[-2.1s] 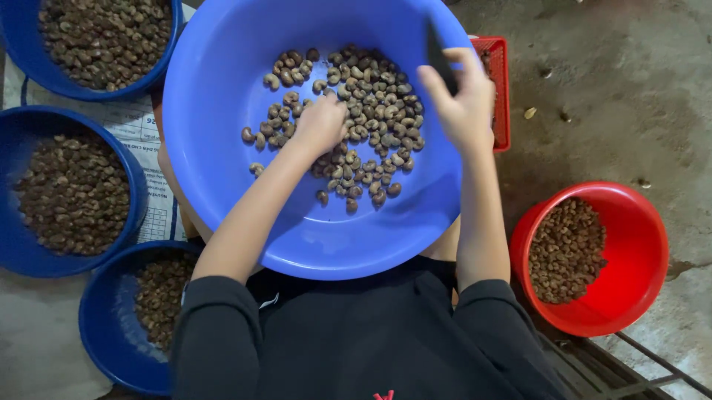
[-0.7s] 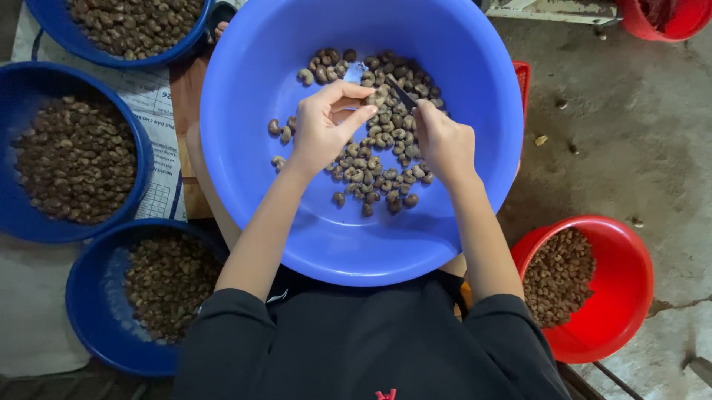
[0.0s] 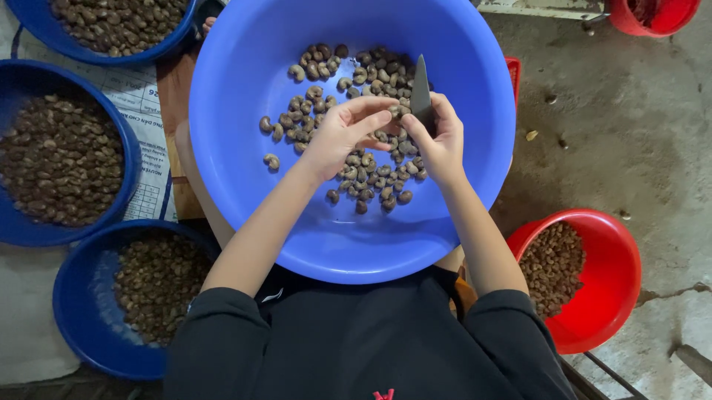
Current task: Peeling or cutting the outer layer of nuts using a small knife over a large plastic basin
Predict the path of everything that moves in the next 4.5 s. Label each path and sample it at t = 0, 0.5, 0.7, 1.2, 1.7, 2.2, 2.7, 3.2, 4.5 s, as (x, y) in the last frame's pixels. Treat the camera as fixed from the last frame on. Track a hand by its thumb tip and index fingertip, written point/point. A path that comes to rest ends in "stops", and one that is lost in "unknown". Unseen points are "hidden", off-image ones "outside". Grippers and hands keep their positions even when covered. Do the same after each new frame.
small knife: (422, 106) (412, 105) (400, 112) (399, 109) (417, 106) (403, 110) (407, 107) (409, 106) hidden
cashew nut: (398, 112) (388, 103) (376, 103) (373, 93) (394, 118) (386, 103) (387, 104) (388, 107) hidden
left hand: (391, 115)/(398, 101) (386, 116)/(384, 91) (380, 112)/(375, 91) (376, 107)/(367, 83) (394, 130)/(395, 102) (383, 107)/(388, 94) (386, 112)/(385, 95) (386, 119)/(391, 107) (397, 199)/(398, 200)
right hand: (406, 114)/(412, 101) (406, 109)/(406, 103) (400, 120)/(400, 111) (407, 119)/(406, 111) (405, 118)/(410, 113) (400, 114)/(396, 106) (407, 111)/(402, 106) (421, 114)/(419, 108) (437, 167)/(437, 159)

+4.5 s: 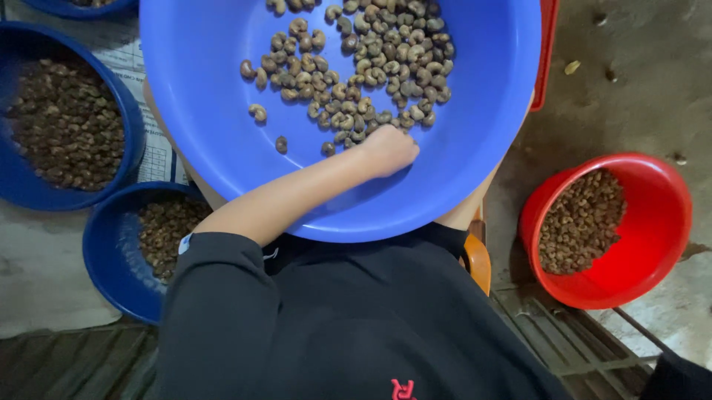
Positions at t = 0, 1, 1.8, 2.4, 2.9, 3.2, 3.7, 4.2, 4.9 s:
small knife: hidden hidden (395, 22) (407, 20) (401, 25) (396, 34) (409, 33) (412, 17) (402, 34)
cashew nut: hidden (350, 12) (359, 14) (379, 37) (345, 7) (347, 8) (366, 32) (386, 40) (361, 27)
left hand: (404, 151)/(406, 152) (350, 23)/(344, 2) (358, 30)/(350, 11) (372, 33)/(383, 23) (348, 21)/outside (345, 20)/outside (366, 47)/(375, 27) (380, 53)/(381, 20) (364, 37)/(365, 30)
right hand: (440, 108)/(441, 98) (388, 44)/(390, 30) (405, 36)/(404, 36) (387, 38)/(393, 26) (403, 39)/(402, 37) (405, 47)/(404, 41) (416, 45)/(410, 37) (403, 40)/(401, 37) (403, 42)/(402, 33)

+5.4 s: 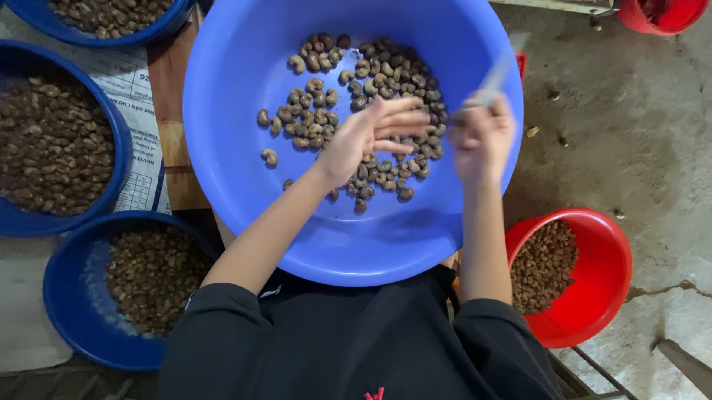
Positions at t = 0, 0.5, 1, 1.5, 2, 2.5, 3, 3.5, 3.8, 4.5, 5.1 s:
small knife: (486, 94) (616, 112) (532, 55) (538, 55) (527, 57) (462, 71) (397, 84) (400, 82) (396, 81) (417, 71) (416, 68)
large periwinkle plastic basin: (353, 121) (353, 121) (369, 118) (378, 117) (374, 115) (375, 114) (361, 122) stops
cashew nut: hidden hidden hidden hidden hidden (400, 108) (377, 68) (380, 64) (375, 61) (383, 72) (394, 84)
left hand: (382, 103)/(421, 108) (366, 88)/(409, 104) (426, 111)/(417, 74) (364, 185)/(391, 163) (401, 120)/(410, 114) (400, 114)/(407, 104) (378, 78)/(374, 61) (380, 77)/(391, 61) (376, 71)/(382, 55) (388, 87)/(385, 70) (394, 96)/(398, 72)
right hand: (465, 107)/(474, 106) (608, 104)/(596, 132) (541, 35)/(527, 43) (546, 40)/(530, 67) (544, 42)/(519, 74) (504, 37)/(492, 66) (409, 98)/(408, 92) (412, 94)/(409, 87) (408, 96)/(404, 95) (420, 87)/(421, 85) (404, 88)/(407, 84)

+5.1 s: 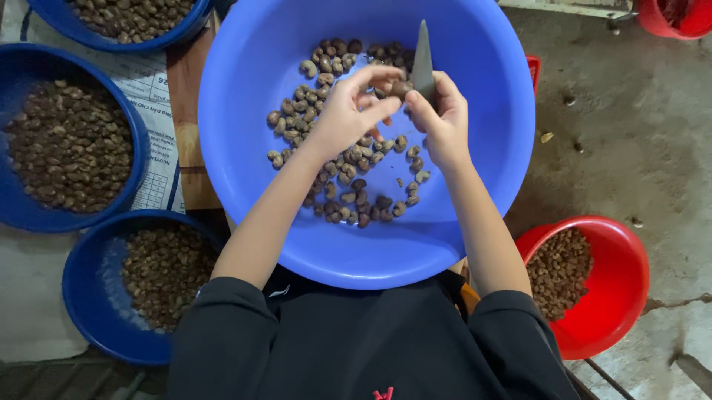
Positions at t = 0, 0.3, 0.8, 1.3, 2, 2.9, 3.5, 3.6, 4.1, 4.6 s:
small knife: (423, 73) (426, 72) (421, 68) (418, 76) (560, 99) (475, 46) (421, 77) (412, 82) (411, 87) (411, 93)
large periwinkle plastic basin: (367, 123) (367, 123) (367, 123) (367, 123) (352, 156) (365, 139) stops
cashew nut: (400, 89) (402, 84) (378, 68) (384, 71) hidden hidden hidden hidden hidden hidden
left hand: (401, 101)/(405, 78) (398, 99)/(405, 80) (381, 80)/(388, 66) (382, 83)/(385, 67) (389, 115)/(378, 86) (355, 100)/(357, 94) (390, 87)/(391, 69) (383, 89)/(385, 69) (378, 84)/(375, 70) (376, 82)/(377, 72)
right hand: (410, 94)/(415, 89) (409, 93)/(415, 86) (425, 85)/(420, 82) (422, 93)/(421, 84) (528, 102)/(542, 104) (467, 55)/(469, 56) (421, 87)/(420, 86) (414, 92)/(416, 88) (417, 98)/(416, 86) (421, 101)/(418, 92)

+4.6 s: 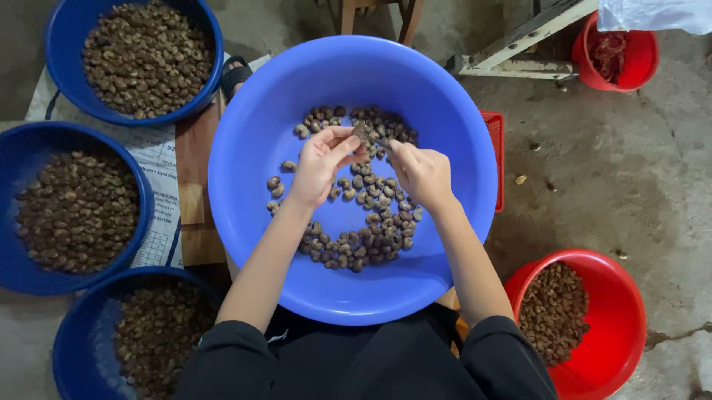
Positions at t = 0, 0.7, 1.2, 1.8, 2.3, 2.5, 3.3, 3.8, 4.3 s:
small knife: (386, 144) (395, 126) (392, 133) (378, 144) (388, 134) (395, 130) (383, 140) (387, 137) (578, 165)
cashew nut: (360, 133) (376, 147) (377, 150) (356, 134) (374, 147) (377, 146) (360, 139) (374, 164) hidden
left hand: (357, 137)/(358, 129) (376, 155)/(372, 143) (378, 156)/(379, 147) (354, 140)/(351, 132) (378, 154)/(376, 140) (378, 152)/(380, 134) (359, 145)/(365, 152) (388, 169)/(378, 164) (364, 154)/(358, 147)
right hand: (395, 150)/(392, 143) (392, 142)/(389, 139) (383, 149)/(386, 140) (387, 153)/(387, 148) (381, 151)/(379, 145) (383, 149)/(382, 143) (390, 151)/(389, 150) (379, 150)/(381, 144) (566, 156)/(559, 157)

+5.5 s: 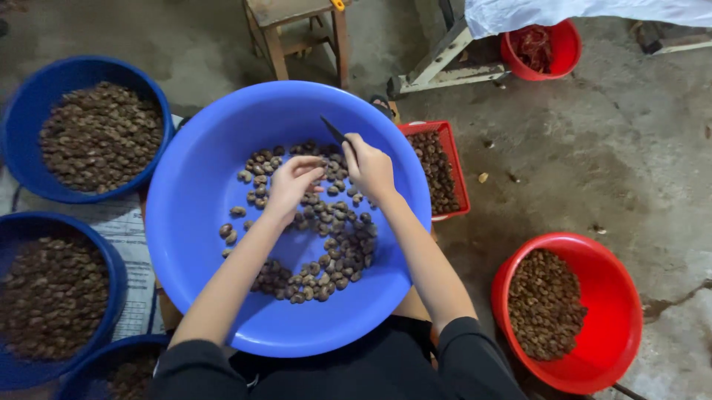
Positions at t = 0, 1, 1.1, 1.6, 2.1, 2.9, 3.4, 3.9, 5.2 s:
small knife: (339, 137) (309, 165) (309, 166) (317, 161) (313, 159) (314, 163) (307, 163) (305, 175) (310, 174)
cashew nut: (323, 166) (282, 171) (280, 172) (299, 183) (298, 179) (303, 191) (292, 174) (287, 177) (288, 180)
left hand: (324, 170)/(319, 159) (284, 180)/(276, 169) (287, 181)/(278, 170) (294, 181)/(303, 183) (293, 187)/(296, 204) (296, 196)/(294, 197) (296, 183)/(299, 174) (288, 183)/(290, 174) (290, 187)/(293, 182)
right hand: (345, 145)/(345, 138) (319, 177)/(316, 171) (319, 175)/(317, 168) (307, 180)/(310, 170) (311, 175)/(308, 170) (317, 177)/(313, 169) (307, 178)/(306, 176) (312, 182)/(309, 177) (320, 182)/(318, 176)

